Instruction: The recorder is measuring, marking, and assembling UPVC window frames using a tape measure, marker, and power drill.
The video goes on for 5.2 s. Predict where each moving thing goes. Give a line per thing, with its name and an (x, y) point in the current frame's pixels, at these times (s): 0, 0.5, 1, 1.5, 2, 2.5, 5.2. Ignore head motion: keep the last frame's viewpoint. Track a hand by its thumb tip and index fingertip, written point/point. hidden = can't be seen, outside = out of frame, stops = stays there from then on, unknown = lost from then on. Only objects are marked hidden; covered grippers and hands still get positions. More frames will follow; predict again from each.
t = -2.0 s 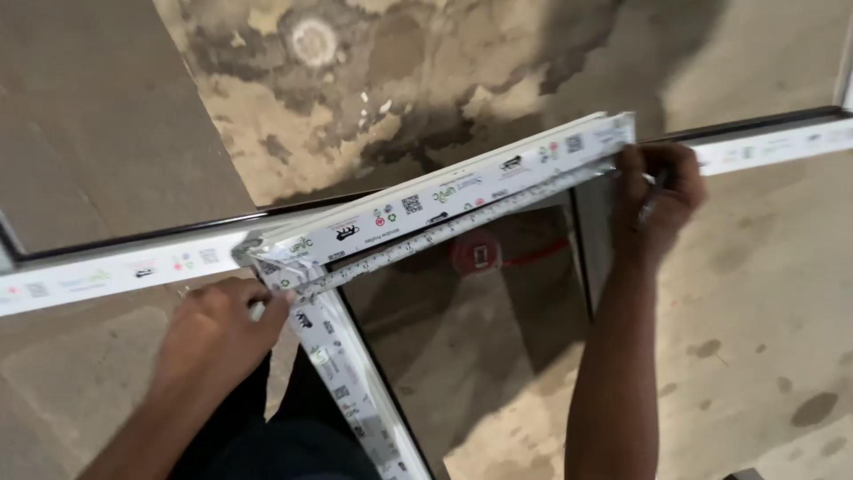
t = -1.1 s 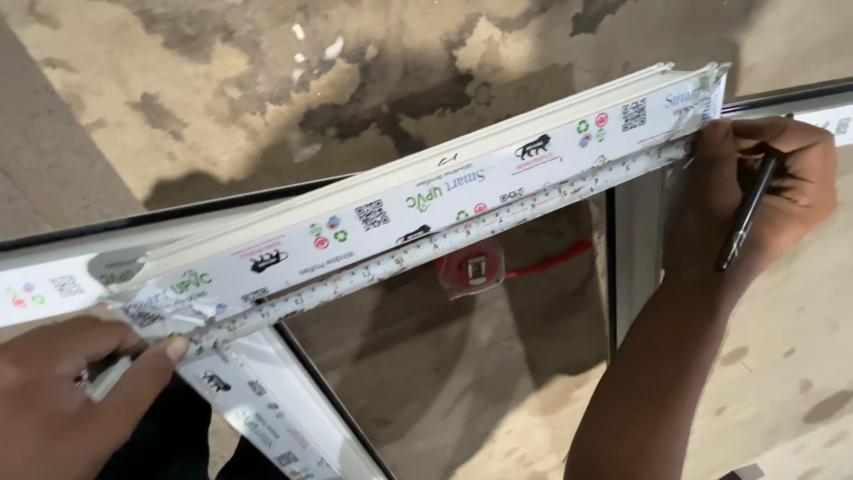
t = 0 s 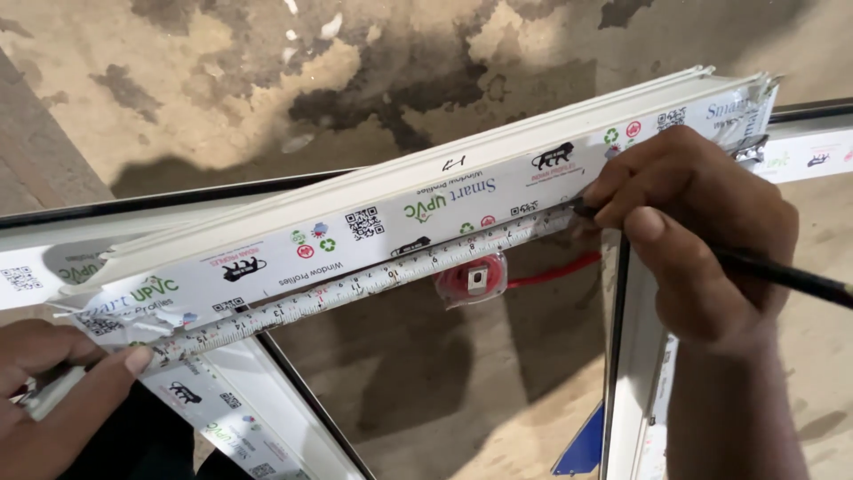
steel tape measure with white blade: (426, 264) (424, 273) (420, 282) (418, 287) (417, 287) (417, 288) hidden
black marker pen: (746, 264) (697, 249) (673, 257) (668, 258) (668, 258) (672, 261) (679, 274)
left hand: (142, 366)/(123, 376) (137, 368)/(108, 379) (132, 379)/(109, 387) (133, 378)/(105, 391) (128, 385)/(113, 385) (126, 384)/(106, 387) unknown
right hand: (654, 219)/(624, 206) (570, 241)/(586, 226) (555, 252)/(583, 227) (549, 254)/(580, 232) (550, 256)/(576, 234) (551, 253)/(577, 234) (564, 270)/(597, 253)

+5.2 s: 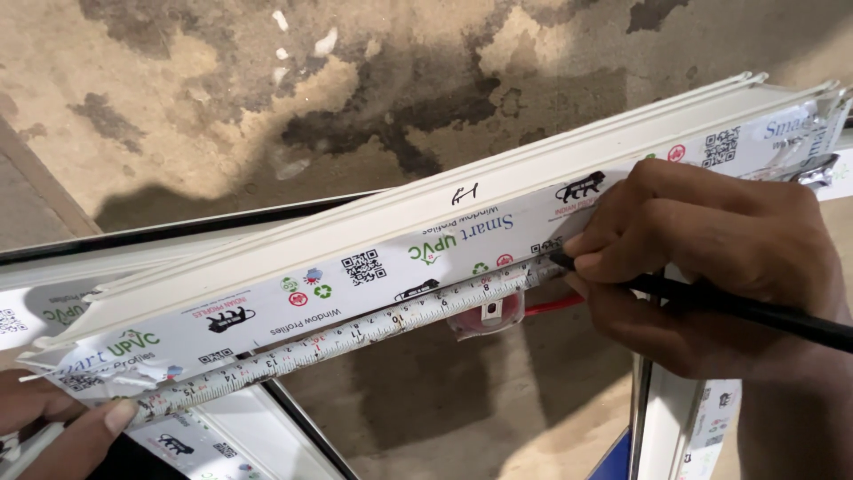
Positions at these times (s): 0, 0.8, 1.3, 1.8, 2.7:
steel tape measure with white blade: hidden (428, 243) outside outside outside
black marker pen: (713, 301) (688, 479) outside outside outside
small white UPVC window frame: (480, 389) (480, 389) (503, 366) (499, 424) outside
right hand: (578, 292)/(616, 274) (591, 422)/(613, 418) outside outside outside

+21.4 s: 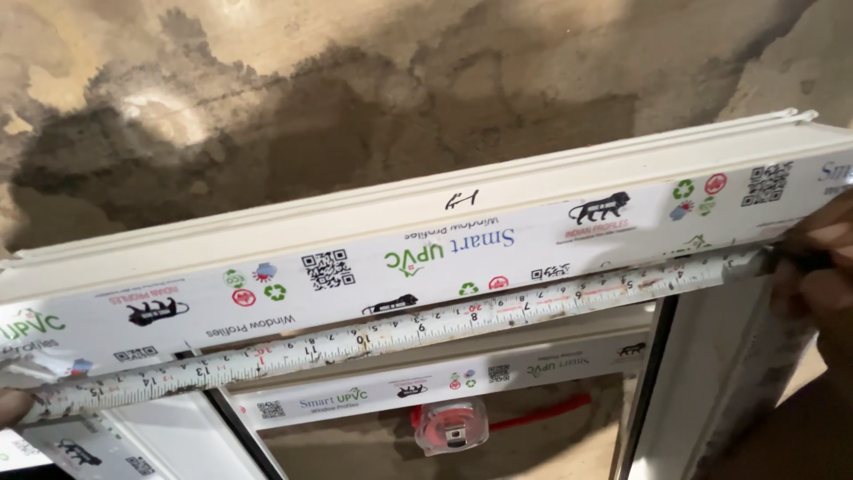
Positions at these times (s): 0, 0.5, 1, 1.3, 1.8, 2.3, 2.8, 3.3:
steel tape measure with white blade: hidden hidden hidden (391, 245) outside outside outside outside
black marker pen: (810, 257) (809, 242) outside outside outside outside outside outside
small white UPVC window frame: (453, 413) (453, 413) (453, 413) (453, 413) outside outside stops
right hand: (804, 271)/(783, 254) (797, 272)/(786, 277) (785, 256)/(805, 246) outside outside outside outside outside

